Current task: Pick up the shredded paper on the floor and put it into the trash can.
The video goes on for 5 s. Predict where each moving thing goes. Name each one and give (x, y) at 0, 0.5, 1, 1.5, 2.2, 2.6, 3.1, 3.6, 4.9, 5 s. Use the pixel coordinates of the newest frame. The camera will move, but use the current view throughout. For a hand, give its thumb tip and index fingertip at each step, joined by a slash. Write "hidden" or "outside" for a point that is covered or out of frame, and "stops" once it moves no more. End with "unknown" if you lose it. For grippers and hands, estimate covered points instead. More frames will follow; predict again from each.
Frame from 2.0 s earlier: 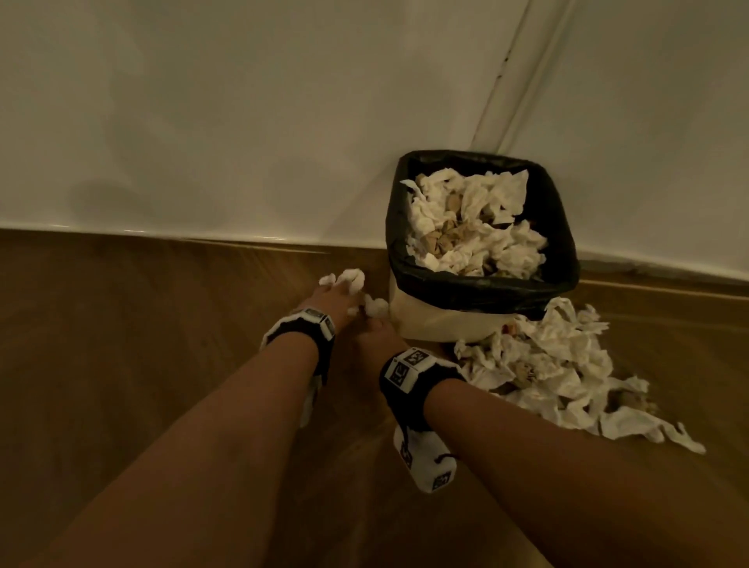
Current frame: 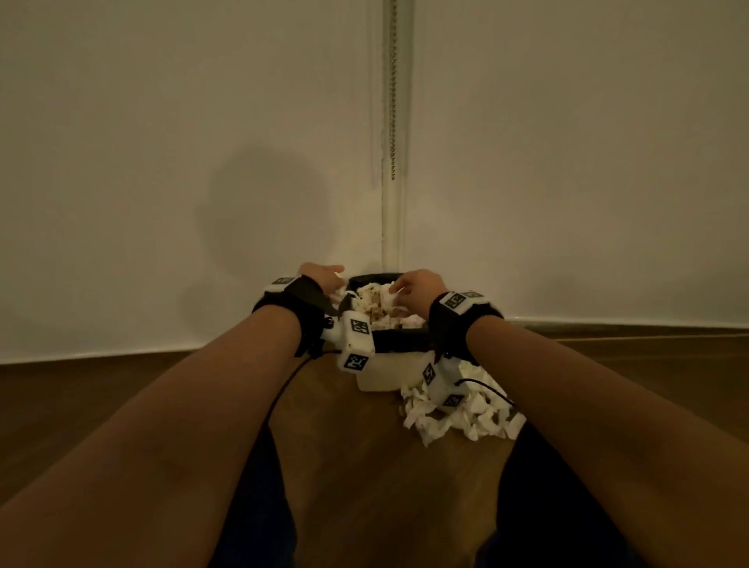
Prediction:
crumpled white paper wad: hidden (360, 276) (372, 290) hidden hidden hidden hidden hidden hidden hidden
small white paper scraps: (393, 297) (419, 279) hidden hidden hidden hidden hidden hidden hidden hidden
white and brown crumpled paper: (526, 420) (526, 420) (526, 420) (526, 420) (526, 420) (526, 420) (533, 421) (536, 442) (532, 455) (533, 456)
white paper shred: hidden hidden hidden hidden hidden hidden hidden (430, 423) (401, 410) (395, 414)
right hand: (397, 298)/(392, 294) (416, 278)/(421, 278) (423, 302)/(416, 302) (475, 326)/(464, 333) (560, 408)/(545, 411) (544, 434)/(540, 449) (517, 420)/(520, 403) (526, 435)/(519, 438) (525, 441)/(520, 443) (524, 445)/(520, 446)

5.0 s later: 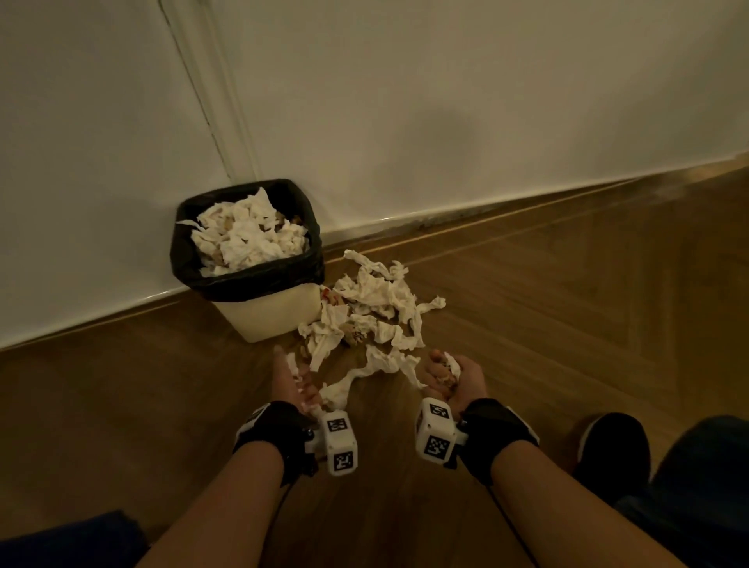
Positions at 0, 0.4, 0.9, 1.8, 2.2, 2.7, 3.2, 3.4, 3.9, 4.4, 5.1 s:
white and brown crumpled paper: (451, 368) (452, 382) (438, 357) hidden hidden hidden hidden hidden hidden hidden hidden
white paper shred: (293, 365) (308, 375) (324, 371) hidden hidden hidden hidden hidden hidden hidden hidden
long ragged white paper strip: (372, 364) (372, 364) (372, 364) (372, 364) (372, 364) (372, 364) (372, 364) (372, 364) (359, 382) (380, 394) (368, 406)
small white paper ball: hidden hidden hidden hidden (447, 378) (447, 378) (447, 378) (447, 378) (399, 352) (410, 372) (426, 401)
crumpled white paper scrap: hidden hidden hidden hidden hidden hidden hidden hidden (385, 338) (385, 338) (439, 358)
left hand: (288, 350)/(303, 370) (313, 388)/(309, 381) (329, 364)/(336, 355) (236, 256)/(242, 259) (253, 260)/(260, 257) (256, 247)/(260, 254) (368, 381)/(395, 351) (362, 427)/(388, 374) (346, 403)/(356, 387) (367, 398)/(372, 369) (372, 412)/(360, 410)
right hand: (440, 357)/(437, 361) (440, 370)/(428, 363) (429, 342)/(431, 351) (247, 236)/(256, 233) (257, 265)/(274, 274) (275, 240)/(280, 253) (442, 339)/(438, 322) (447, 388)/(431, 345) (433, 383)/(386, 351) (414, 391)/(397, 358) (413, 409)/(425, 368)

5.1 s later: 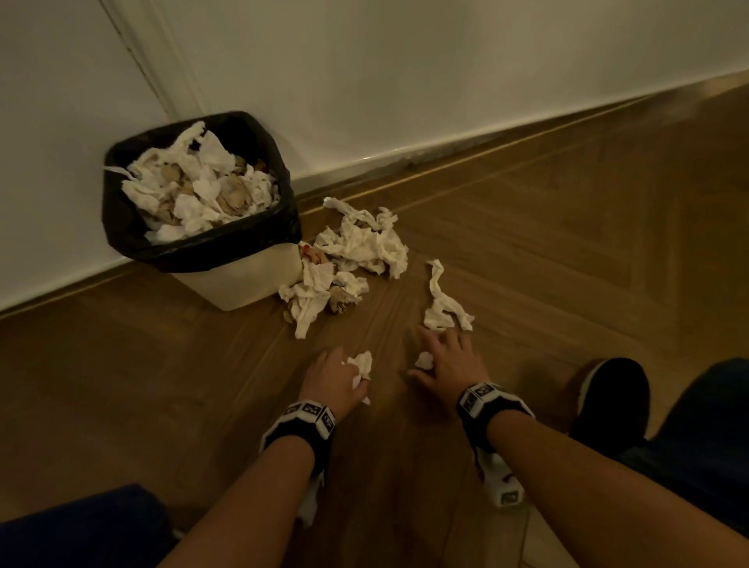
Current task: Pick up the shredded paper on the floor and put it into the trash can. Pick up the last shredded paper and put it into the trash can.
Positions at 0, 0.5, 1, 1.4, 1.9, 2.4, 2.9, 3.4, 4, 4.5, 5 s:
long ragged white paper strip: (362, 368) (359, 368) (352, 370) (352, 366) (334, 306) (186, 137) (191, 194) hidden hidden hidden hidden
crumpled white paper scrap: (438, 319) (434, 330) (431, 361) (438, 380) (370, 291) (279, 172) (206, 192) hidden hidden hidden hidden
twisted white paper strip: (445, 297) (445, 297) (445, 297) (445, 297) (445, 297) (445, 297) (445, 297) (445, 297) (445, 297) (445, 297) (438, 276)
left hand: (367, 376)/(354, 373) (341, 381)/(345, 341) (341, 365)/(347, 355) (343, 370)/(347, 373) (321, 324)/(336, 305) (152, 144)/(152, 120) (171, 206)/(184, 194) (208, 235)/(214, 221) (240, 201)/(221, 168) (384, 264)/(389, 254) (367, 328)/(366, 294)
right hand: (409, 370)/(420, 326) (431, 356)/(431, 348) (430, 365)/(445, 366) (447, 363)/(435, 366) (408, 326)/(401, 332) (272, 150)/(276, 156) (222, 186)/(233, 184) (224, 257)/(228, 221) (296, 199)/(276, 181) (449, 237)/(440, 230) (455, 327)/(429, 287)

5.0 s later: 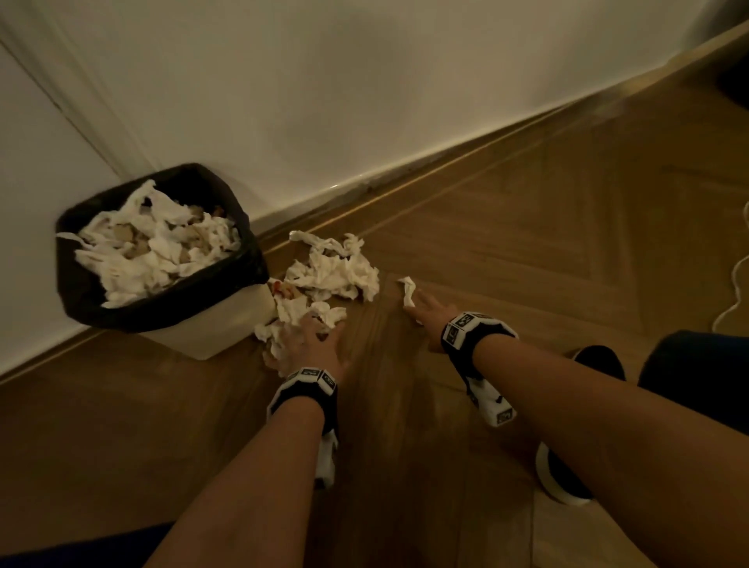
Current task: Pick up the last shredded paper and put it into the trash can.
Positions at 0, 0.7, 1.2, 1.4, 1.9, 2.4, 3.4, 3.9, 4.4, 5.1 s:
twisted white paper strip: (408, 294) (405, 305) (395, 326) (393, 337) (398, 362) (422, 401) (262, 316) (117, 238) hidden hidden
clump of shredded white paper: (300, 322) (315, 336) (312, 349) (318, 350) (320, 369) (301, 357) (151, 252) (70, 231) (137, 252) (143, 258)
crumpled brown paper: hidden hidden hidden (289, 359) (289, 371) hidden hidden (273, 374) stops
left hand: (348, 355)/(343, 321) (347, 344)/(331, 352) (335, 355)/(309, 338) (326, 355)/(310, 346) (306, 344)/(308, 358) (303, 349)/(308, 358) (110, 237)/(143, 229) (56, 244)/(36, 209) (166, 261)/(154, 254) (167, 268)/(169, 289)
right hand: (434, 341)/(403, 305) (410, 338)/(409, 333) (400, 360)/(393, 332) (410, 364)/(400, 344) (405, 350)/(410, 356) (408, 374)/(401, 378) (281, 243)/(253, 239) (208, 213)/(200, 212) (177, 262)/(198, 269) (200, 305)/(206, 296)

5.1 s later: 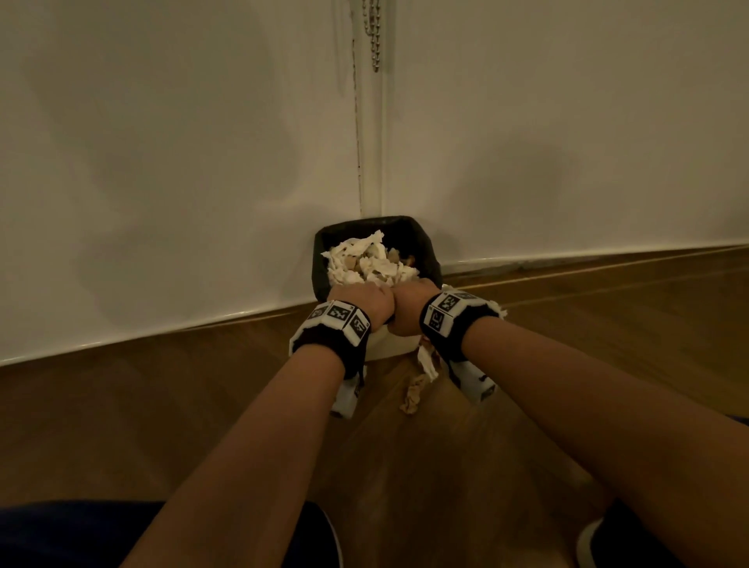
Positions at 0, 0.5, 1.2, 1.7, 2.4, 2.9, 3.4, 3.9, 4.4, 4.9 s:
crumpled brown paper: (413, 394) (413, 394) hidden hidden hidden hidden hidden (370, 241) (366, 260) (370, 263)
red and brown paper scrap: (433, 344) (433, 344) (433, 344) (433, 344) (435, 350) (434, 324) (433, 292) (431, 253) (412, 259) (412, 259)
left hand: (379, 286)/(368, 301) (381, 283)/(366, 274) (423, 397)/(436, 374) (395, 414)/(401, 408) (386, 396)/(384, 396) (392, 379)/(390, 406) (412, 324)/(440, 314) (372, 240)/(383, 228) (372, 264)/(354, 239) (456, 323)/(466, 312)
right hand: (385, 320)/(388, 314) (401, 310)/(393, 307) (511, 375)/(495, 374) (462, 391)/(450, 388) (440, 362)/(433, 364) (467, 351)/(470, 361) (493, 325)/(485, 305) (430, 255)/(432, 246) (468, 265)/(452, 256) (483, 341)/(477, 329)

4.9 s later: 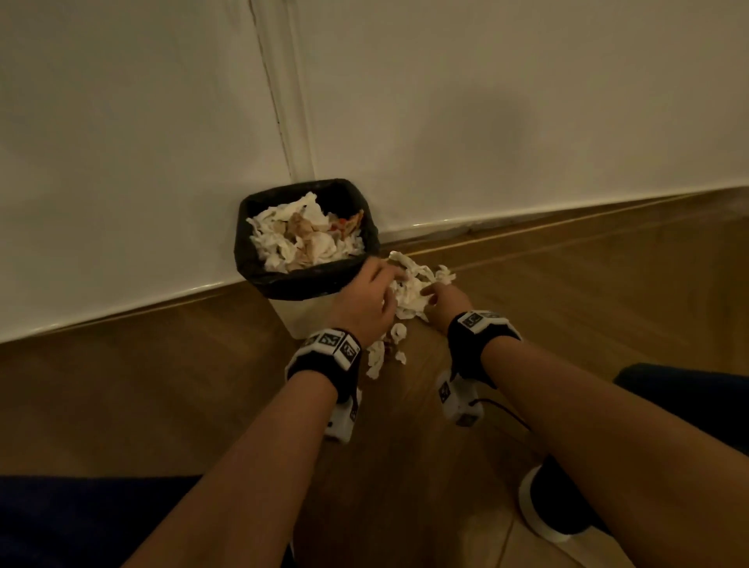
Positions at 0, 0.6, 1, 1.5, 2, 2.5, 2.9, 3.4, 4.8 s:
bunch of small white paper shreds: (376, 357) (377, 339) (377, 350) (386, 356) (356, 348) (334, 350) (339, 353) (335, 356) hidden
tiny white paper scrap: (400, 357) (400, 357) (399, 354) (402, 353) (407, 362) (412, 371) (417, 378) (419, 379) hidden
left hand: (393, 288)/(404, 276) (376, 361)/(372, 329) (375, 361)/(377, 353) (387, 362)/(391, 344) (352, 355)/(350, 354) (330, 350)/(343, 337) (340, 352)/(349, 357) (337, 358)/(342, 345) (335, 336)/(356, 366)
right hand: (428, 305)/(423, 294) (415, 347)/(417, 333) (387, 363)/(395, 326) (390, 362)/(399, 316) (381, 355)/(385, 321) (367, 347)/(370, 335) (399, 336)/(409, 358) (429, 339)/(429, 340) (426, 379)/(417, 379)

